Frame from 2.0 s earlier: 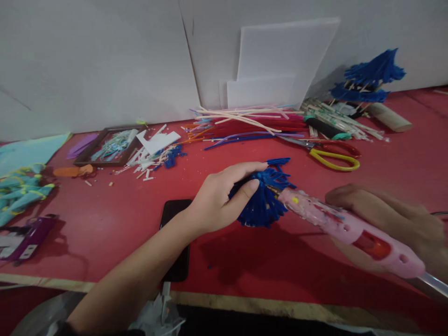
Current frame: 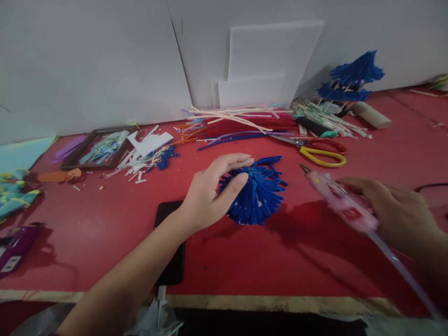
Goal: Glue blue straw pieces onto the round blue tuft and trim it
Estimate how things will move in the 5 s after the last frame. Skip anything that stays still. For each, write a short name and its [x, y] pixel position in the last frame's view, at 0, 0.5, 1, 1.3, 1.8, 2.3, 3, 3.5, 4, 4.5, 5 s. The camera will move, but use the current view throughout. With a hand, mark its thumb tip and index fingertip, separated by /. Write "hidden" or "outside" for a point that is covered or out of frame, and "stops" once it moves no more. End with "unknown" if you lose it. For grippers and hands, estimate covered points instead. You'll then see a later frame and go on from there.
pink hot glue gun: [344, 203] [333, 203] [323, 185] stops
blue straw piece: hidden hidden [291, 146] [298, 170] [309, 194] [283, 228] [269, 204] hidden hidden hidden hidden
left hand: [249, 178]/[252, 163] [245, 175]/[250, 163] [254, 169]/[264, 152] [286, 167]/[291, 175] [293, 190]/[287, 203] [260, 216]/[261, 220] [253, 201]/[256, 154] [245, 186]/[257, 167] [260, 190]/[254, 172] [261, 186]/[249, 175] [256, 183]/[250, 173]
right hand: [345, 205]/[333, 189] [298, 180]/[300, 179] [303, 162]/[304, 164] [311, 179]/[315, 180] [295, 200]/[307, 204] [317, 231]/[308, 241] [296, 213]/[285, 223] [287, 216]/[272, 223] [280, 217]/[270, 221] [275, 214]/[275, 220] [273, 215]/[273, 221]

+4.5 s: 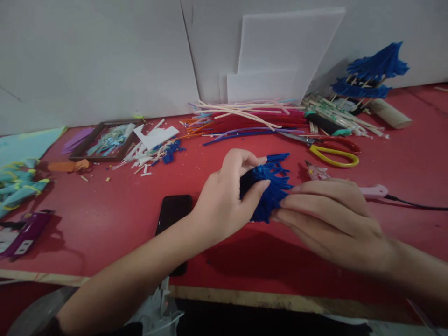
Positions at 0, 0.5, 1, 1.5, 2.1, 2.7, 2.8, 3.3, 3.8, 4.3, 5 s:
left hand: [268, 182]/[256, 171] [263, 179]/[257, 168] [271, 183]/[256, 159] [270, 182]/[260, 164] [269, 197]/[265, 160] [267, 191]/[269, 167] [266, 190]/[269, 167] [266, 185]/[270, 168] [269, 184]/[268, 168] [267, 180]/[270, 168] [261, 191]/[265, 163]
right hand: [281, 211]/[280, 218] [278, 212]/[278, 218] [288, 214]/[274, 217] [290, 217]/[272, 219] [269, 221]/[262, 226] [268, 213]/[262, 218] [268, 213]/[262, 218] [269, 210]/[260, 213] [270, 209]/[265, 218] [278, 189]/[275, 190] [267, 181]/[267, 181]

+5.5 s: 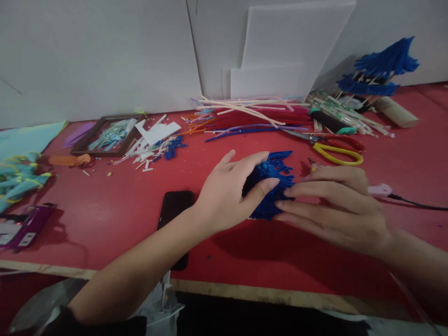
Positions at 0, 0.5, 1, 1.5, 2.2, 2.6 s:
left hand: [276, 182]/[270, 158] [277, 182]/[269, 159] [276, 179]/[270, 159] [278, 183]/[270, 160] [275, 180]/[287, 153] [269, 219]/[268, 138]
right hand: [282, 205]/[278, 207] [280, 207]/[276, 209] [278, 210]/[277, 207] [280, 216]/[279, 209] [377, 171]/[368, 156] [381, 177]/[364, 162]

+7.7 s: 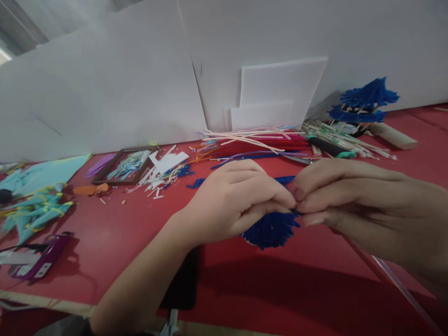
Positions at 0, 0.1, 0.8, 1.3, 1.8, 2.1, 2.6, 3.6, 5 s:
pink hot glue gun: [347, 216] [347, 216] [347, 216] [347, 216] [347, 216] [347, 216] [347, 216] [347, 216] [384, 296]
round blue tuft: [271, 224] [271, 224] [271, 224] [268, 213] [270, 211] [272, 211] [270, 211] [273, 208] [266, 212]
blue straw piece: [295, 212] [299, 214] [298, 207] hidden hidden hidden hidden [287, 255] [218, 196]
left hand: [286, 199]/[287, 214] [286, 204]/[288, 217] [285, 197]/[296, 206] [268, 216]/[268, 184] [275, 221]/[273, 186] [276, 220]/[273, 191] [275, 221]/[272, 191] [285, 259]/[289, 241] [269, 242]/[234, 203]
right hand: [298, 209]/[297, 219] [300, 215]/[304, 220] [324, 239]/[312, 220] [296, 249]/[279, 247] [295, 248]/[279, 242] [294, 241]/[284, 242] [284, 234]/[282, 233] unknown

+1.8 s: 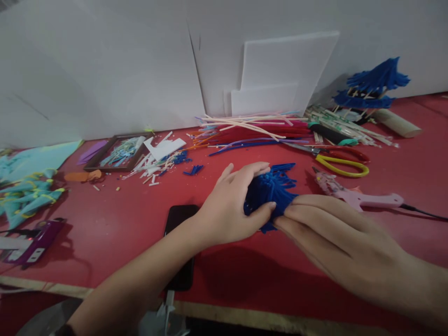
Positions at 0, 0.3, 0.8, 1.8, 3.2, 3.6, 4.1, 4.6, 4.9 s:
pink hot glue gun: [350, 196] [350, 196] [350, 196] [350, 196] [380, 274] [362, 265] [367, 269] [370, 275] [378, 217]
blue straw piece: hidden hidden hidden [285, 236] [214, 181] [215, 181] [217, 181] [218, 181] [203, 176]
left hand: [274, 205]/[272, 170] [274, 204]/[272, 175] [273, 205]/[272, 176] [283, 241]/[288, 223] [266, 226]/[232, 188] [265, 224]/[233, 191] [261, 218]/[228, 192] [259, 219]/[227, 192] [220, 194]/[211, 186]
right hand: [293, 230]/[277, 226] [292, 224]/[281, 225] [282, 218]/[280, 217] unknown

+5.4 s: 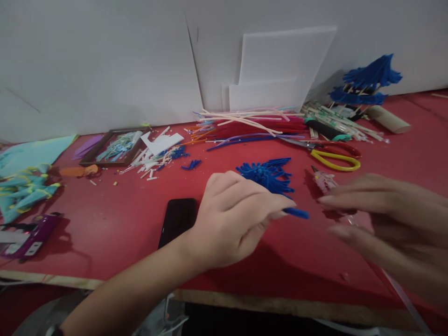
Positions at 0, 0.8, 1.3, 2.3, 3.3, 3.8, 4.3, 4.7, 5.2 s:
round blue tuft: [266, 179] [266, 179] [266, 179] [267, 189] [268, 188] [269, 189] [264, 188] [266, 185] [264, 184]
left hand: [276, 210]/[289, 209] [300, 217]/[299, 224] [267, 208]/[285, 221] [267, 198]/[263, 157] [272, 192]/[268, 160] [266, 175]/[266, 158] [263, 174]/[259, 155] [272, 188]/[261, 162] [274, 193]/[262, 165]
right hand: [330, 217]/[317, 203] [305, 210]/[293, 208] [310, 223]/[300, 229] [304, 218]/[291, 222] [290, 207]/[282, 211] [288, 208]/[283, 215] [283, 204]/[277, 208] [281, 206]/[280, 200] [279, 200]/[278, 202]

